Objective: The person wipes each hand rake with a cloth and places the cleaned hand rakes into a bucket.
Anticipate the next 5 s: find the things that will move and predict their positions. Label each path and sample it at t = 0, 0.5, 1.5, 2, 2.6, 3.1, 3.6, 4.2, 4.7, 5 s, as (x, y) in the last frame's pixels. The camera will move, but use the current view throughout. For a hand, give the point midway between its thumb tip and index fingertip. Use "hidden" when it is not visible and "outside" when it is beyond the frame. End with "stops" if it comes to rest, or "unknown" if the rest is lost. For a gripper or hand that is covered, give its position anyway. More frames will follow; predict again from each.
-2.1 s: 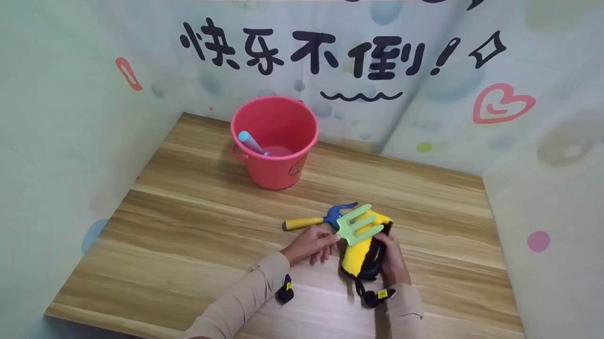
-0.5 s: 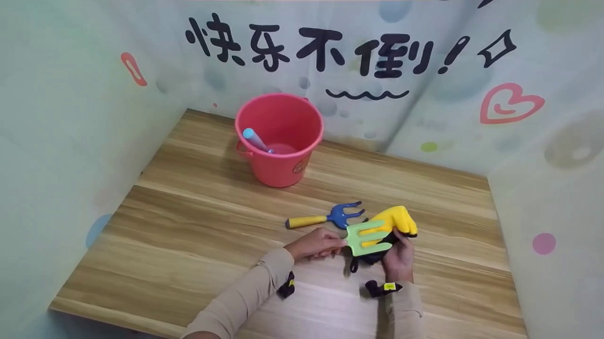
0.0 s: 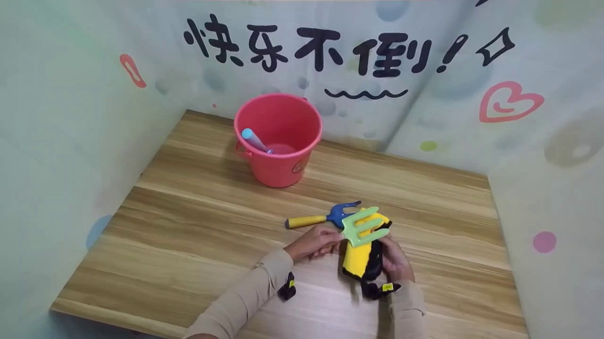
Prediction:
yellow and black cloth: (364, 250) (365, 250) (387, 241) (374, 249) (363, 255) (379, 252) (387, 250) (398, 244) (360, 253) (363, 254)
right hand: (372, 225) (373, 227) (393, 218) (375, 220) (361, 226) (374, 230) (384, 224) (399, 219) (360, 224) (361, 225)

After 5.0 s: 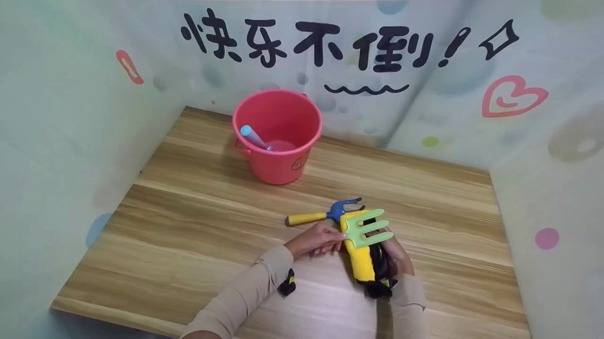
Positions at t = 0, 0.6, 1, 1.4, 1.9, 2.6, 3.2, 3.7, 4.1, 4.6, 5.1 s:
green hand fork with wooden handle: (354, 233) (354, 232) (353, 233) (349, 223) (361, 209) (351, 226) (366, 208) (350, 225) (348, 222) (348, 221) (344, 214)
yellow and black cloth: (363, 251) (382, 247) (411, 241) (378, 233) (354, 227) (382, 218) (350, 225) (373, 218) (406, 206) (399, 242) (395, 242)
left hand: (341, 236) (341, 237) (339, 238) (339, 232) (339, 232) (340, 232) (336, 232) (339, 232) (338, 230) (338, 229) (339, 219)
right hand: (362, 222) (380, 221) (418, 219) (371, 211) (345, 214) (386, 196) (348, 211) (370, 198) (410, 186) (408, 220) (403, 218)

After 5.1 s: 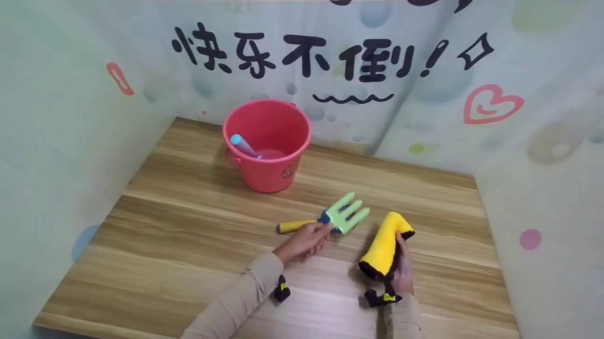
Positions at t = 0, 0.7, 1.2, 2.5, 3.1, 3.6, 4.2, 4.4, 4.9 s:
green hand fork with wooden handle: (335, 220) (277, 142) hidden (259, 155) stops
blue hand rake with yellow handle: (316, 222) (316, 222) (316, 222) (322, 224) stops
yellow and black cloth: (385, 247) (383, 246) (384, 246) (383, 246) (379, 249) (356, 250) (345, 248) (346, 246) (350, 238)
left hand: (329, 225) (271, 141) (264, 141) (313, 227) (323, 229) stops
right hand: (392, 223) (390, 224) (390, 223) (389, 223) (382, 226) (357, 224) (341, 217) (347, 217) (357, 209)

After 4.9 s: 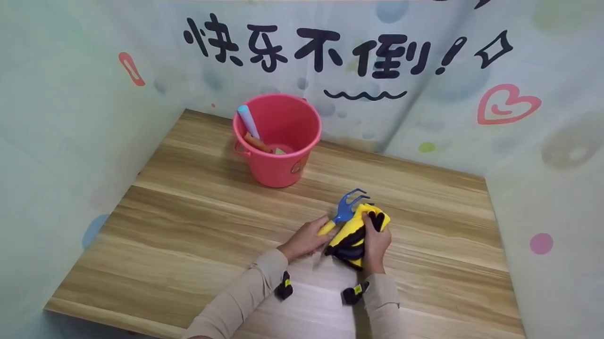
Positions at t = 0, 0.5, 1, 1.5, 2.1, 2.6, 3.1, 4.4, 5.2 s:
right hand: (365, 207) (377, 208) (365, 213) (350, 213) (356, 215) (363, 212) (367, 208) (351, 211) (354, 214)

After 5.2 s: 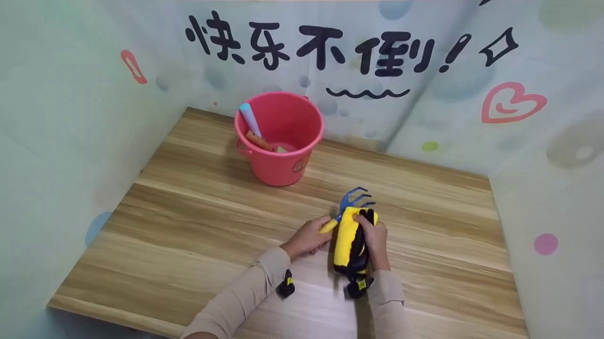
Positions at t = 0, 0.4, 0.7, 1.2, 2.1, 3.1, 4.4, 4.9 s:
yellow and black cloth: (353, 240) (357, 236) (358, 232) (364, 226) (354, 242) (356, 231) (358, 242) (355, 241)
right hand: (355, 213) (366, 210) (369, 207) (381, 204) (350, 209) (364, 201) (360, 211) (356, 210)

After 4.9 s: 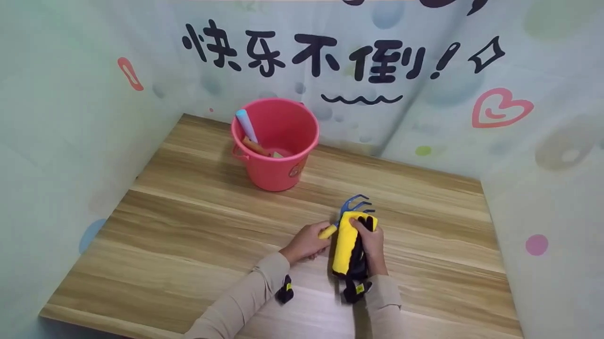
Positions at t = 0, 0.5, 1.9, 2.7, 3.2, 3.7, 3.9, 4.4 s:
yellow and black cloth: (352, 245) (353, 236) (349, 245) (347, 235) (350, 226) (364, 227) (366, 234) (363, 236)
right hand: (353, 214) (362, 207) (349, 214) (351, 205) (359, 195) (373, 203) (367, 207) (352, 210)

